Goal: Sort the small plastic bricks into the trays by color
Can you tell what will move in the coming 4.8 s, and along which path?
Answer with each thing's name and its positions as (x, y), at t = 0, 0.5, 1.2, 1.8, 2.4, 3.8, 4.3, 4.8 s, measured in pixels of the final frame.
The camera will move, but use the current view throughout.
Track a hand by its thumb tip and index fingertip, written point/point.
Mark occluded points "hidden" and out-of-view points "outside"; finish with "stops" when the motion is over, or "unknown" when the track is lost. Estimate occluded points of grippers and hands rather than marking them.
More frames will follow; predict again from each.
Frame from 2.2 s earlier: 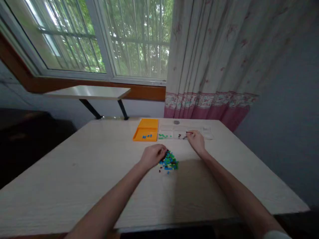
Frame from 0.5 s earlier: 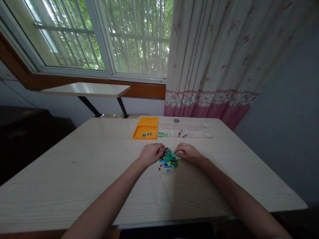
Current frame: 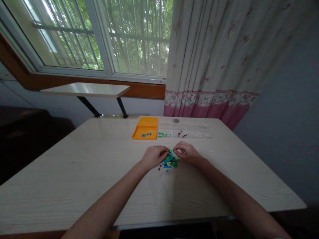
small green brick: hidden (170, 151) (165, 144) (164, 142) (162, 133) hidden hidden hidden
left hand: (167, 153)/(168, 153) (169, 154)/(170, 152) (164, 147)/(164, 145) (162, 145)/(162, 142) (160, 133)/(160, 132) (168, 151)/(169, 150) stops

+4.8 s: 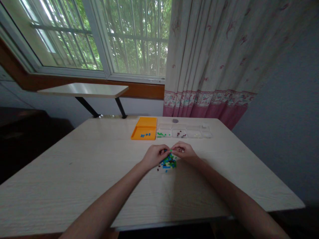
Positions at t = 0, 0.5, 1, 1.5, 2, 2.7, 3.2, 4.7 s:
small green brick: (170, 149) (172, 148) (177, 142) (176, 135) hidden hidden hidden hidden
left hand: (170, 152)/(170, 152) (169, 152)/(170, 152) (161, 146)/(162, 147) (161, 148)/(161, 148) (161, 149)/(165, 149) (161, 151)/(166, 150) (160, 149)/(162, 148) (165, 148)/(165, 147)
right hand: (172, 152)/(171, 150) (173, 151)/(172, 149) (178, 145)/(177, 143) (177, 136)/(177, 134) (171, 129)/(170, 128) (171, 148)/(170, 148) (171, 148)/(170, 148) (171, 145)/(170, 143)

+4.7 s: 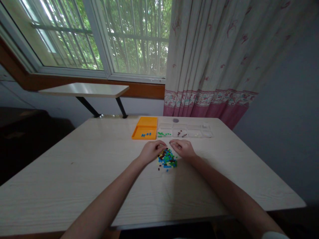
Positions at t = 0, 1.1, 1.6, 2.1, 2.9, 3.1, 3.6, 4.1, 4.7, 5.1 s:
small brown brick: (170, 143) (183, 132) hidden hidden hidden hidden hidden hidden hidden hidden
small brown brick: hidden hidden hidden hidden (167, 144) (168, 145) (179, 135) (182, 133) hidden hidden
right hand: (172, 145)/(170, 142) (185, 133)/(185, 132) (174, 145)/(170, 144) (170, 150)/(166, 148) (169, 148)/(167, 144) (170, 147)/(168, 145) (180, 138)/(179, 136) (184, 136)/(182, 133) (186, 134)/(185, 132) (178, 158)/(177, 154)

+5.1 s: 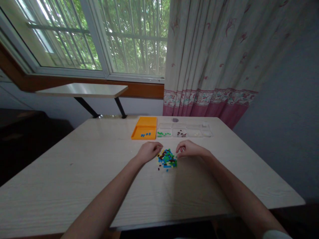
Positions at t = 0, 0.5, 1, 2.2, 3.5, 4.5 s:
small green brick: hidden (167, 149) (166, 148) (160, 137) hidden hidden
left hand: (161, 147)/(162, 147) (163, 150)/(165, 149) (164, 151)/(165, 150) (159, 139)/(159, 137) (164, 148)/(166, 147) (166, 146)/(166, 148)
right hand: (178, 157)/(177, 153) (169, 150)/(169, 149) (169, 150)/(167, 149) (172, 150)/(169, 149) (171, 147)/(170, 147) (170, 148)/(168, 145)

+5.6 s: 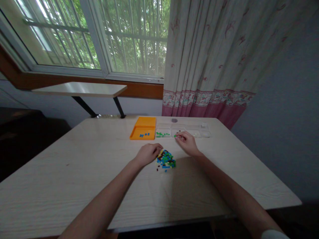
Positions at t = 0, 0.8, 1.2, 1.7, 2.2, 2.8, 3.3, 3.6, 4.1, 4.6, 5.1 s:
small reddish-brown brick: hidden hidden hidden hidden hidden (167, 150) (166, 148) (166, 147) (184, 131) (183, 132) hidden
left hand: (160, 149)/(162, 149) (158, 149)/(160, 149) (159, 149)/(160, 150) (161, 150)/(163, 150) (164, 151)/(165, 149) (165, 151)/(166, 151) (165, 149)/(165, 148) (165, 149)/(165, 148) (160, 147)/(161, 147) (159, 147)/(160, 147) (156, 152)/(158, 155)
right hand: (177, 138)/(175, 136) (170, 152)/(167, 152) (171, 154)/(168, 152) (169, 152)/(169, 152) (169, 148)/(168, 150) (169, 149)/(168, 150) (167, 149)/(167, 148) (168, 149)/(167, 148) (186, 134)/(185, 133) stops

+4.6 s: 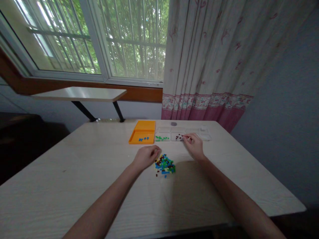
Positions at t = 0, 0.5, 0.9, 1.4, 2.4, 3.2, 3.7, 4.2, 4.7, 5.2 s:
small yellow brick: hidden hidden hidden hidden (165, 152) (169, 148) (185, 137) (187, 135) (208, 138) hidden
left hand: (159, 151)/(160, 151) (156, 157)/(158, 160) (153, 159)/(157, 161) (155, 160)/(158, 161) (165, 152)/(164, 153) (162, 150)/(163, 152) (157, 153)/(157, 154) (157, 153)/(157, 154) (156, 152)/(156, 153) (152, 158)/(153, 160)
right hand: (185, 137)/(184, 136) (187, 137)/(185, 136) (172, 151)/(170, 151) (170, 154)/(168, 154) (166, 154)/(167, 153) (171, 149)/(170, 149) (186, 137)/(186, 137) (188, 135)/(188, 135) (211, 135)/(211, 136) (189, 141)/(188, 141)

